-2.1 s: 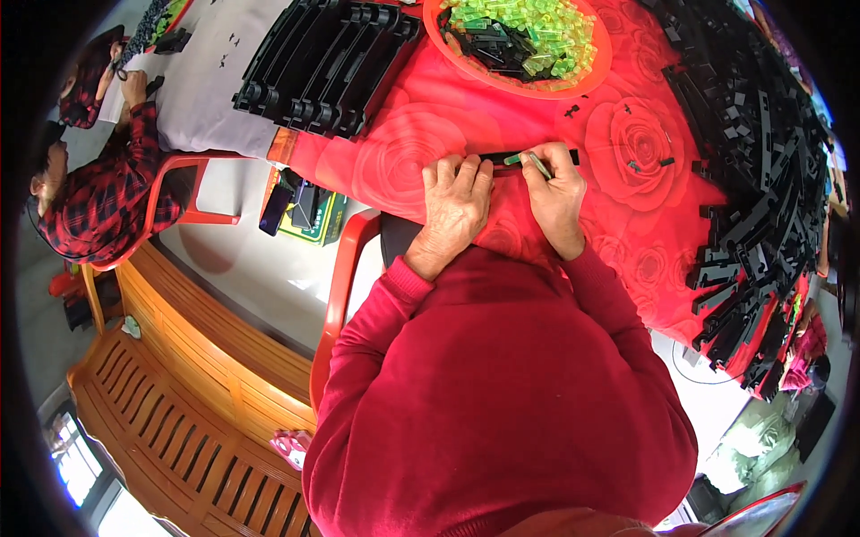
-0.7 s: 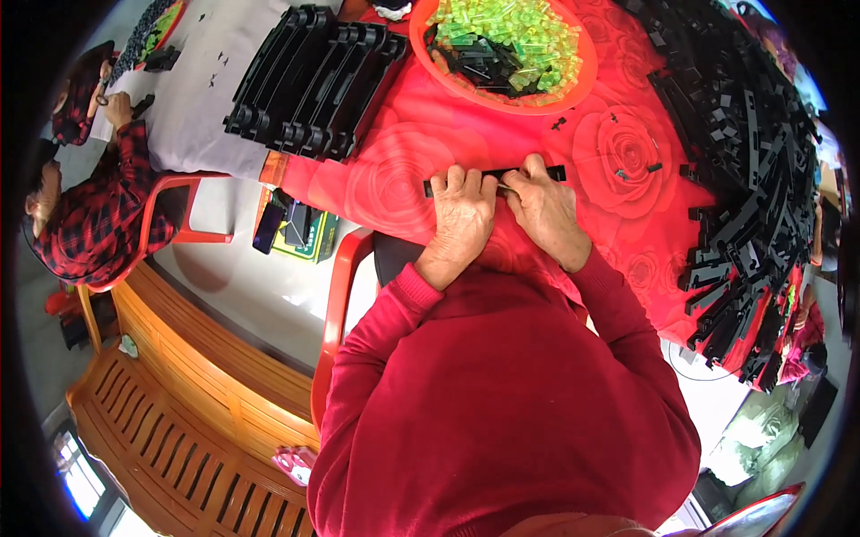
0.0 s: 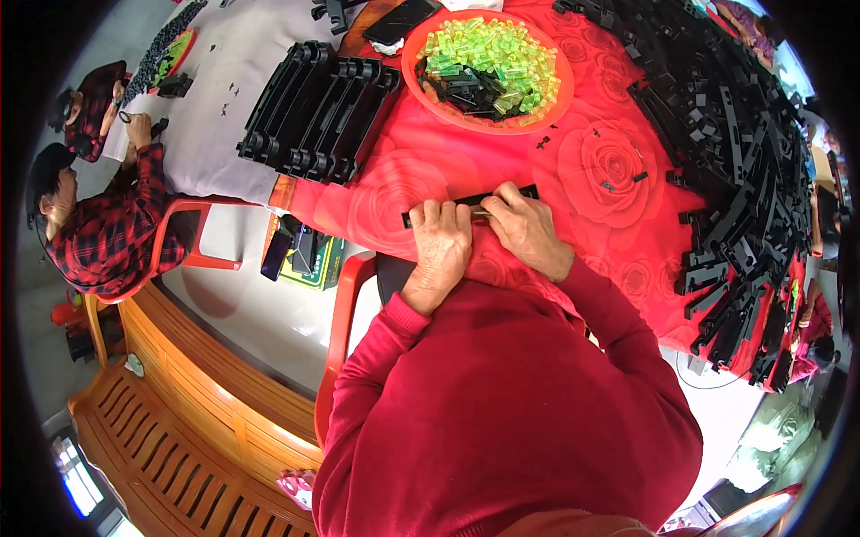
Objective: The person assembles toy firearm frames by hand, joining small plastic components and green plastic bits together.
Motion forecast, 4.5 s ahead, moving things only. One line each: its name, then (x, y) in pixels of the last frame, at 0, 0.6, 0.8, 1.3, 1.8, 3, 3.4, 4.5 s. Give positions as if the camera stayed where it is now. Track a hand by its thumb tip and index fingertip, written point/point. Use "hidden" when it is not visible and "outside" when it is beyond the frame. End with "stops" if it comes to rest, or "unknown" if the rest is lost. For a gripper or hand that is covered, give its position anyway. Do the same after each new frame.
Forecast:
long black plastic frame: (472, 203) (465, 202) (464, 195) (459, 191) (457, 192) (456, 191) (456, 196) (455, 200)
thin metal hand tool: (484, 213) (491, 210) (529, 155) (474, 84) (506, 79) (520, 193) (513, 180) (483, 189)
small flat black plastic strip: hidden hidden hidden hidden hidden (489, 203) (480, 190) (458, 202)
left hand: (464, 220)/(461, 218) (459, 219)/(454, 218) (455, 213)/(452, 210) (450, 207)/(444, 188) (447, 196)/(441, 182) (448, 222)/(439, 207) (446, 215)/(443, 202) (446, 215)/(443, 204)
right hand: (492, 213)/(491, 207) (491, 213)/(489, 197) (512, 153)/(514, 139) (483, 86)/(474, 76) (499, 81)/(502, 74) (502, 203)/(517, 207) (494, 187)/(506, 189) (474, 196)/(490, 195)

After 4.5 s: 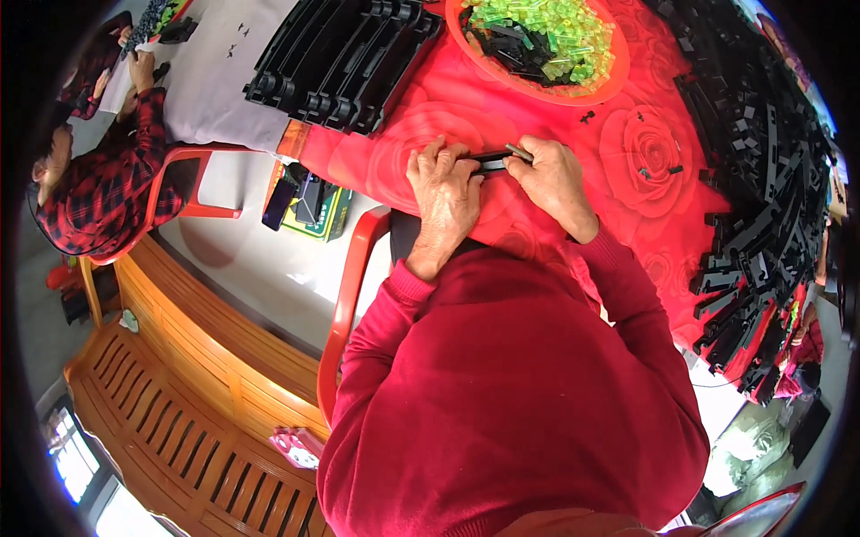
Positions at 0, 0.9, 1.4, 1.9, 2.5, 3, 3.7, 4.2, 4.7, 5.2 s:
long black plastic frame: (489, 162) (497, 158) (497, 161) (494, 161) (496, 157) (495, 159) (495, 155) (488, 160) (498, 153) (504, 154)
thin metal hand tool: (520, 154) (525, 149) (520, 149) (516, 146) (514, 144) (509, 149) (510, 143) (501, 152) (533, 147) (553, 165)
left hand: (477, 177)/(475, 164) (472, 178)/(481, 163) (475, 180)/(480, 164) (473, 164)/(473, 147) (481, 159)/(482, 143) (480, 162)/(475, 146) (482, 161)/(470, 147) (483, 164)/(466, 150) (482, 161)/(470, 146) (505, 178)/(497, 158)
right hand: (509, 160)/(527, 162) (507, 158)/(526, 154) (509, 159)/(524, 155) (508, 157)/(522, 151) (507, 153)/(521, 148) (505, 156)/(515, 152) (507, 152)/(518, 149) (499, 158)/(509, 156) (522, 149)/(531, 157) (542, 166)/(539, 159)

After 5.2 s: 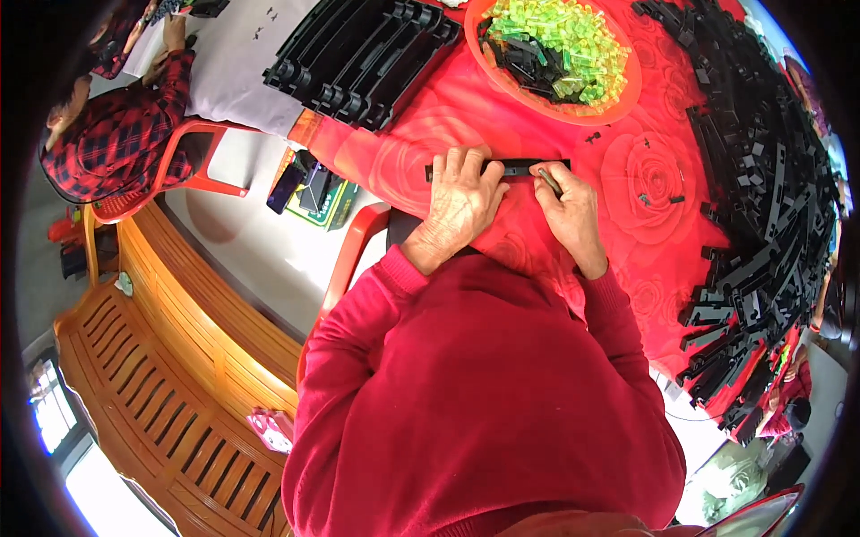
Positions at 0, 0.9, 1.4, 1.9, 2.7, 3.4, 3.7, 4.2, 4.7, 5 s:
thin metal hand tool: (551, 183) (536, 194) (553, 167) (538, 180) (537, 181) (536, 173) (556, 165) (539, 187) (519, 217) (565, 181)
left hand: (502, 190)/(495, 170) (497, 190)/(502, 174) (503, 190)/(503, 176) (505, 194)/(505, 179) (501, 192)/(509, 178) (500, 194)/(506, 177) (496, 190)/(502, 176) (484, 176)/(491, 163) (479, 183)/(478, 162) (481, 175)/(481, 162)
right hand: (540, 182)/(538, 175) (533, 199)/(525, 175) (560, 174)/(554, 156) (547, 182)/(556, 173) (540, 180)/(547, 175) (544, 173)/(555, 171) (554, 174)/(565, 167) (542, 191)/(550, 191) (512, 226)/(520, 223) (570, 190)/(573, 179)

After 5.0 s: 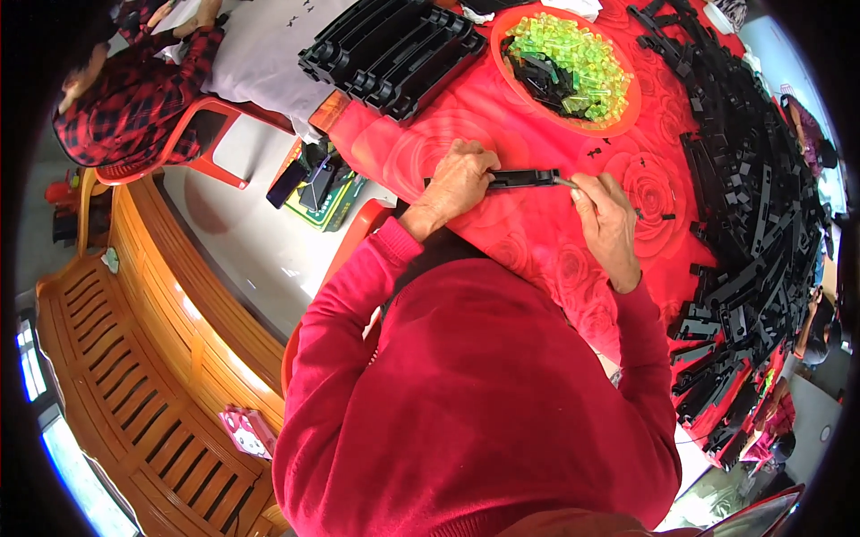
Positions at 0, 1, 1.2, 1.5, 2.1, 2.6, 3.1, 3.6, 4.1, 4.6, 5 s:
long black plastic frame: (497, 179) (496, 184) (494, 182) (496, 184) (504, 172) (511, 175) (488, 157) (487, 175) (496, 169) stops
thin metal hand tool: (570, 184) (526, 178) (523, 177) (522, 179) (540, 180) (535, 173) (569, 164) (572, 188) (590, 173) (545, 174) (528, 174)
right hand: (575, 192)/(577, 183) (532, 178)/(544, 172) (528, 177)/(538, 169) (526, 177)/(535, 172) (545, 184)/(540, 150) (545, 164)/(544, 162) (553, 159)/(549, 155) (564, 185)/(560, 175) (591, 173)/(592, 170) (549, 177)/(559, 169) (537, 174)/(547, 166)

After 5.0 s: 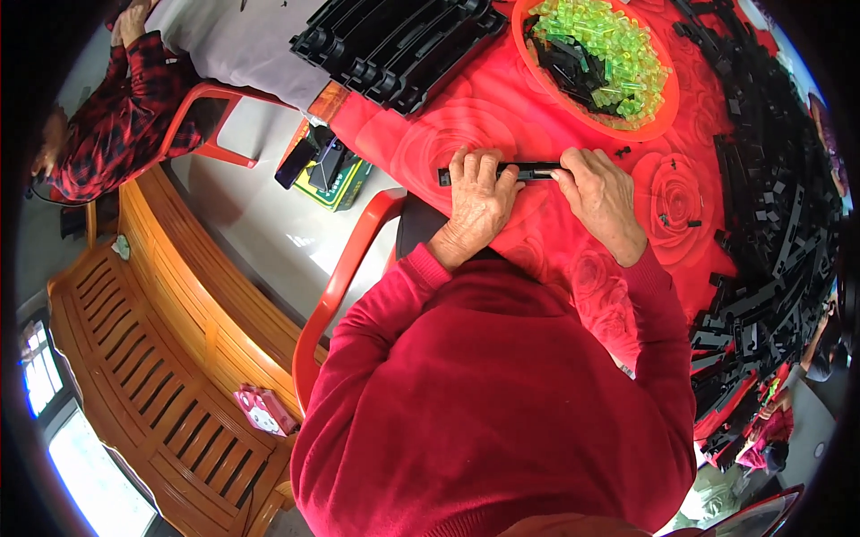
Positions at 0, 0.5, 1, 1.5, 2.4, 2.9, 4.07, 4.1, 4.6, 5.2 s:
long black plastic frame: (515, 170) (516, 174) (516, 176) (513, 173) (526, 158) (504, 143) (430, 44) stops
long black plastic frame: hidden hidden hidden hidden hidden hidden hidden hidden (740, 202) (729, 188)
thin metal hand tool: (550, 173) (546, 178) (545, 178) (542, 175) (572, 155) (584, 178) (558, 204) (563, 206) (703, 215) (716, 182)
left hand: (517, 186)/(514, 168) (516, 189)/(520, 175) (515, 190)/(523, 175) (511, 188)/(523, 175) (508, 175)/(517, 157) (495, 168)/(489, 161) (480, 84)/(467, 56) (508, 109)/(499, 78) (515, 234)/(527, 181) (510, 235)/(519, 184)
right hand: (559, 174)/(571, 165) (558, 179)/(569, 172) (554, 173)/(561, 170) (553, 179)/(555, 172) (582, 159)/(595, 157) (585, 187)/(575, 183) (553, 212)/(560, 211) (558, 213)/(566, 212) (675, 221)/(682, 216) (717, 186)/(720, 184)

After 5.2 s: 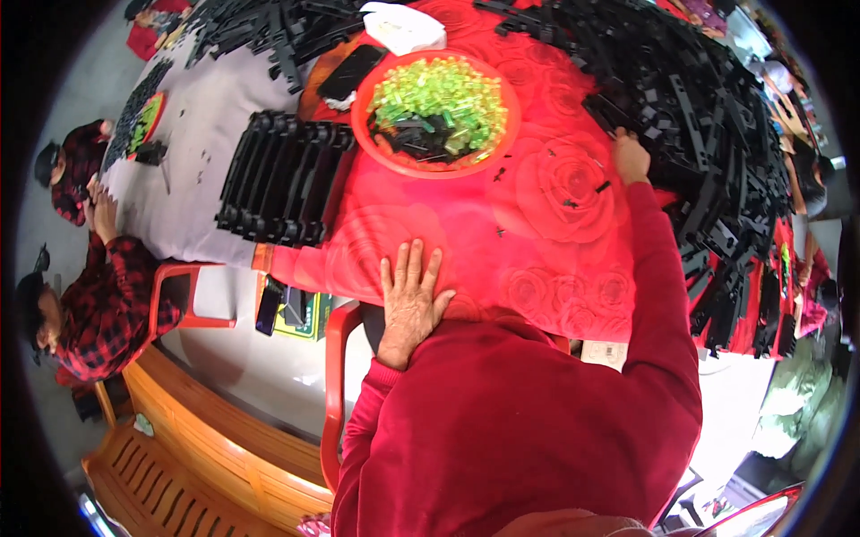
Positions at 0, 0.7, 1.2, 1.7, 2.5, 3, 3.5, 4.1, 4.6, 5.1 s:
long black plastic frame: (626, 132) (441, 216) (427, 214) (433, 217) (427, 229) (415, 238) stops
thin metal hand tool: (614, 134) (455, 223) (519, 169) (473, 136) (442, 149) (445, 137) (436, 226) (448, 215) (459, 175) (471, 269)
small flat black plastic strip: hidden hidden hidden hidden hidden (424, 124) (424, 245) (428, 241) (405, 255) (449, 280)
left hand: (452, 293)/(436, 249) (413, 263)/(374, 233) (415, 244)/(384, 216) (428, 241)/(402, 215) (418, 253)/(401, 235) (405, 246)/(385, 228) (417, 252)/(417, 249) (421, 251)/(419, 247) (391, 264)/(389, 262) (434, 280)/(432, 280)
right hand: (617, 138)/(619, 133) (466, 220)/(459, 212) (503, 168)/(501, 154) (467, 141)/(468, 134) (444, 155)/(446, 148) (443, 143)/(444, 139) (431, 240)/(438, 234) (436, 233)/(442, 230) (448, 193)/(453, 190) (455, 283)/(463, 279)

